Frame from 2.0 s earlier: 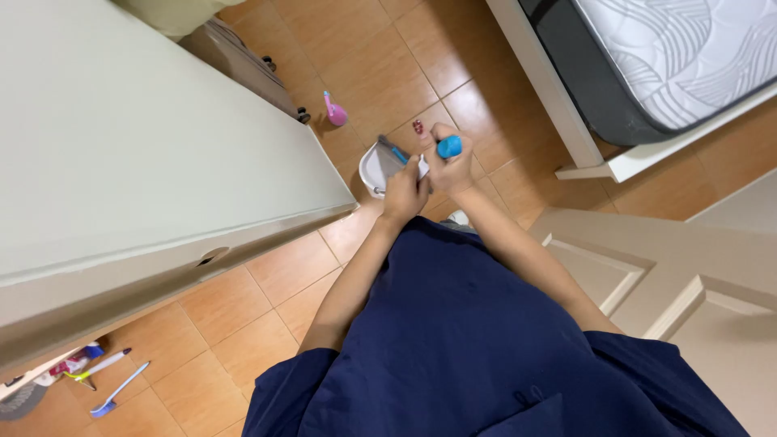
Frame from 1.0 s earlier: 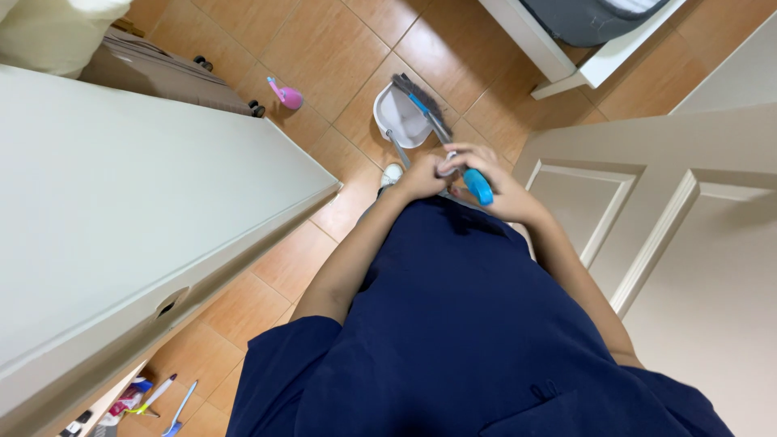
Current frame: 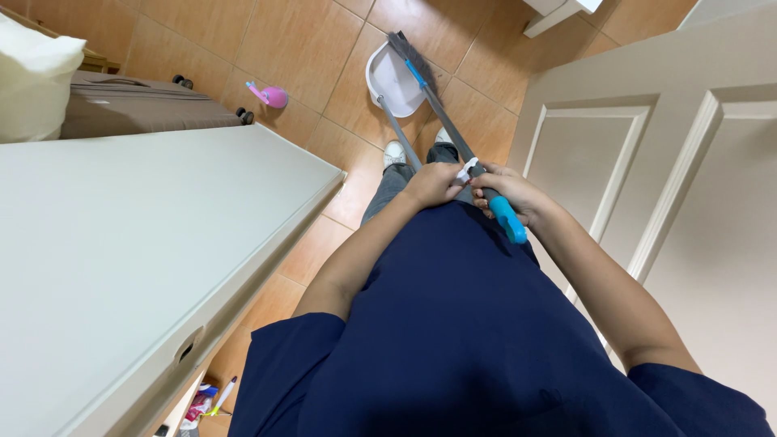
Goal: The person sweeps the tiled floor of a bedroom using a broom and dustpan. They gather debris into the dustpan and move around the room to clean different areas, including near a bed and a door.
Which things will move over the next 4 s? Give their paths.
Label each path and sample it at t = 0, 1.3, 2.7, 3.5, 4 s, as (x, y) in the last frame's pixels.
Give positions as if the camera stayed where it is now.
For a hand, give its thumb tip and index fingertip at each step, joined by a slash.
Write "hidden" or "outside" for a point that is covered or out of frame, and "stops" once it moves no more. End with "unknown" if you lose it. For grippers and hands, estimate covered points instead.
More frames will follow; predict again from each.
gray and blue broom: (448, 126) (408, 114) (479, 52) (496, 81) (507, 81)
white long-handled dustpan: (395, 83) (369, 69) (379, 116) (395, 91) (396, 89)
left hand: (464, 185)/(464, 177) (446, 163)/(441, 155) (413, 132)/(401, 132) (368, 114)/(393, 129) (399, 146)/(404, 154)
right hand: (472, 184)/(463, 172) (450, 153)/(439, 134) outside (547, 144)/(524, 129) (531, 145)/(531, 148)

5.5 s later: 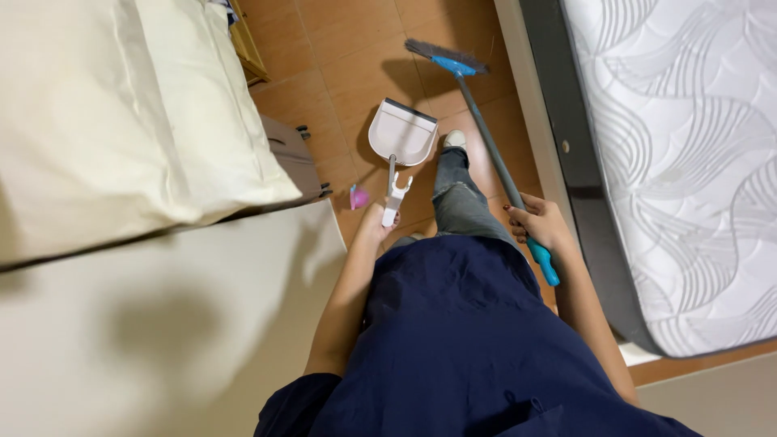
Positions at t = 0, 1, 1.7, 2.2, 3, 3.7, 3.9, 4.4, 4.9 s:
gray and blue broom: (489, 146) outside outside outside outside (476, 5) outside outside outside
white long-handled dustpan: (402, 134) outside outside outside outside outside outside outside outside
left hand: (389, 196)/(394, 199) (354, 47)/(361, 47) (335, 9)/(346, 10) (327, 18)/(337, 20) (324, 21)/(337, 24) (331, 11)/(345, 18) (327, 8)/(341, 13) outside outside
right hand: (509, 211)/(507, 196) outside outside outside outside/(471, 5) (487, 54)/(485, 56) (486, 27)/(481, 37) outside outside/(449, 3)

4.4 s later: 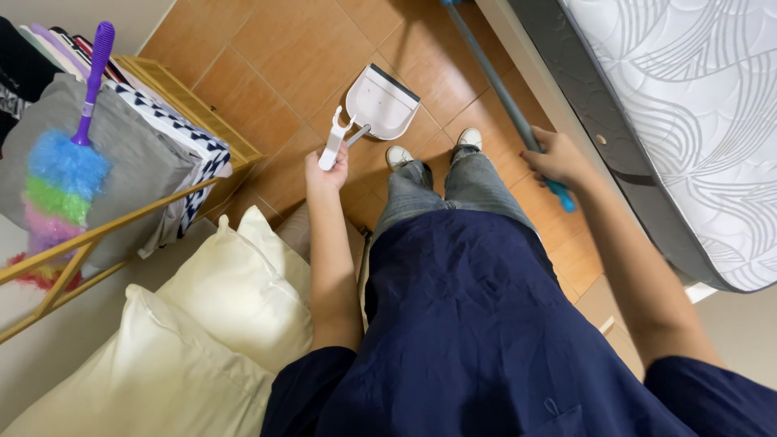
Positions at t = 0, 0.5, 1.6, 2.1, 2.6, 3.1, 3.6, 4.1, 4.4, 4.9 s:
gray and blue broom: (495, 83) (434, 148) (390, 44) outside (255, 13) (364, 109) (330, 74) (341, 158) (280, 90) (232, 59)
white long-handled dustpan: (382, 104) (371, 108) (352, 88) (349, 101) (288, 122) (283, 159) (278, 194) (286, 189) (285, 192) (280, 192)
left hand: (327, 146)/(338, 141) (317, 143)/(324, 139) (337, 138)/(357, 172) (362, 168)/(367, 164) (308, 169)/(312, 156) (302, 176)/(296, 178) (281, 208)/(288, 211) (283, 211)/(287, 209) (293, 227)/(300, 230) (304, 247)/(306, 242)
right hand: (522, 155)/(519, 139) (515, 226)/(501, 208) (483, 58)/(454, 47) outside (323, 41)/(320, 35) (440, 107)/(432, 101) (392, 102)/(392, 96) (426, 156)/(410, 143) (359, 95)/(363, 94) (270, 79)/(272, 70)

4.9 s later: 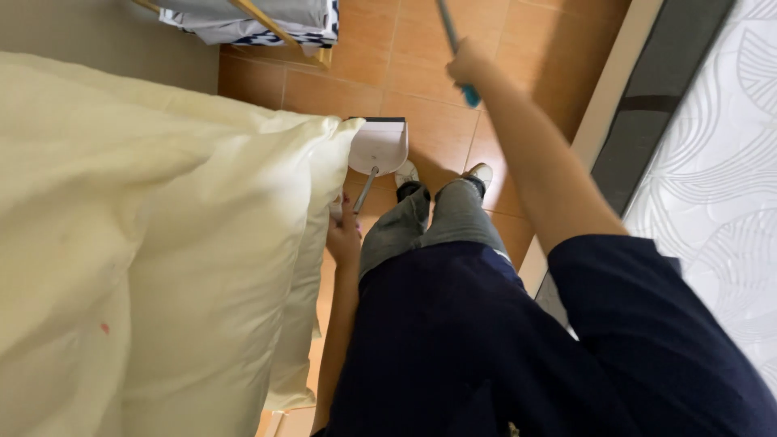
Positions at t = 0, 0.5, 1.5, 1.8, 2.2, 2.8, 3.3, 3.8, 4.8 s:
gray and blue broom: (447, 22) (423, 147) (405, 166) (472, 182) (555, 220) (491, 221) (467, 341) (522, 338) outside
white long-handled dustpan: (378, 146) (376, 150) (393, 184) (402, 208) (413, 246) (407, 267) (390, 288) (389, 304) (397, 348)
left hand: (347, 201)/(347, 197) (341, 200)/(339, 195) (364, 235)/(362, 231) (374, 254)/(371, 248) (375, 281)/(375, 276) (373, 299)/(372, 293) (362, 311)/(360, 304) (365, 321)/(356, 321) (363, 354)/(357, 347)
right hand: (451, 66)/(457, 62) (480, 221)/(469, 189) (460, 212)/(446, 185) (535, 240)/(517, 214) (603, 292)/(596, 262) (499, 281)/(504, 265) (517, 425)/(512, 396) (510, 388)/(522, 371) outside

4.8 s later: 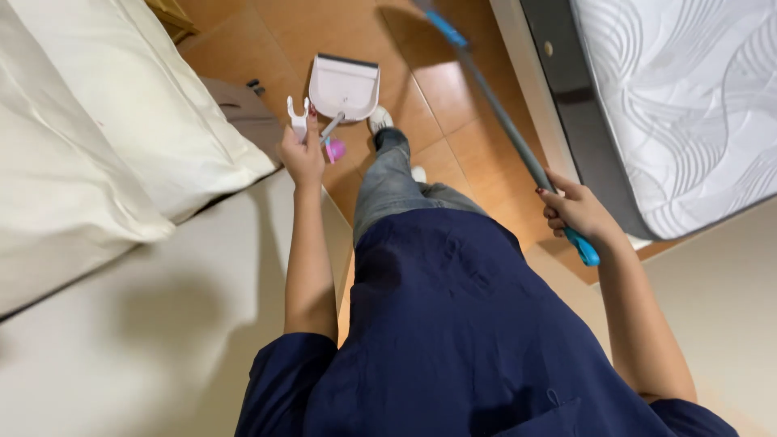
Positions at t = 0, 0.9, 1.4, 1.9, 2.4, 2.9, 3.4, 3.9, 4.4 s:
gray and blue broom: (500, 113) (506, 204) (496, 212) (531, 221) (462, 120) (448, 212) (475, 204) (438, 165) (487, 291)
white long-handled dustpan: (344, 89) (426, 149) (425, 157) (420, 158) (387, 172) (365, 190) (376, 212) (413, 264) (405, 314)
left hand: (312, 116)/(312, 126) (393, 158)/(384, 167) (397, 160)/(387, 168) (383, 175)/(379, 177) (365, 228)/(367, 225) (372, 223)/(372, 225) (387, 247)/(384, 242) (425, 314)/(419, 309) (405, 344)/(406, 346)
right hand: (540, 199)/(533, 179) (555, 288)/(543, 279) (501, 273)/(503, 266) (569, 302)/(564, 280) (474, 166)/(479, 143) (498, 266)/(492, 239) (528, 279)/(525, 257) (480, 199)/(472, 175) (550, 327)/(535, 296)

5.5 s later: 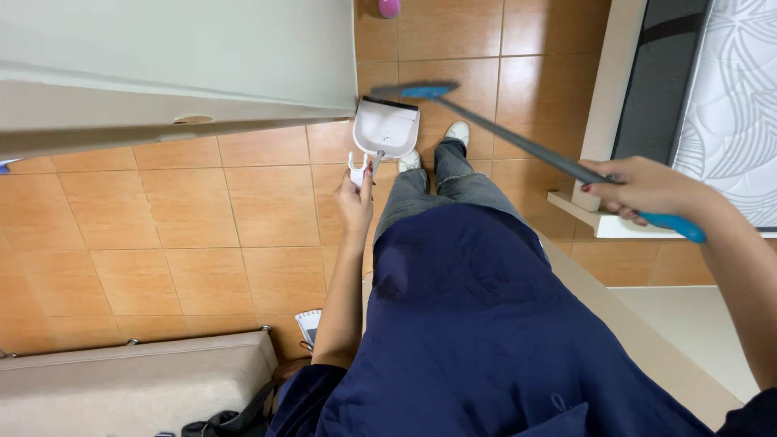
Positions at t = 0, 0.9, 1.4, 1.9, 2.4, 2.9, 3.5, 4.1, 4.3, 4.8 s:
gray and blue broom: (510, 136) (479, 168) (575, 139) (570, 171) (593, 172) (489, 246) (546, 227) (467, 277) (491, 264) (497, 198)
white long-handled dustpan: (385, 129) (408, 122) (407, 142) (402, 190) (410, 201) (407, 225) (388, 236) (381, 241) (381, 242) (369, 250)
left hand: (368, 171)/(368, 172) (391, 143)/(383, 151) (388, 175)/(382, 182) (395, 219)/(386, 222) (380, 237)/(373, 242) (385, 248)/(378, 251) (353, 265)/(350, 265) (350, 262)/(350, 262) (353, 271)/(350, 273) (336, 294)/(341, 296)
right hand: (584, 191)/(576, 171) (528, 232)/(516, 216) (642, 205)/(642, 179) (572, 213)/(587, 193) (636, 218)/(628, 210) (515, 295)/(505, 276) (588, 282)/(581, 263) (517, 313)/(508, 299) (562, 310)/(550, 290) (508, 243)/(505, 223)

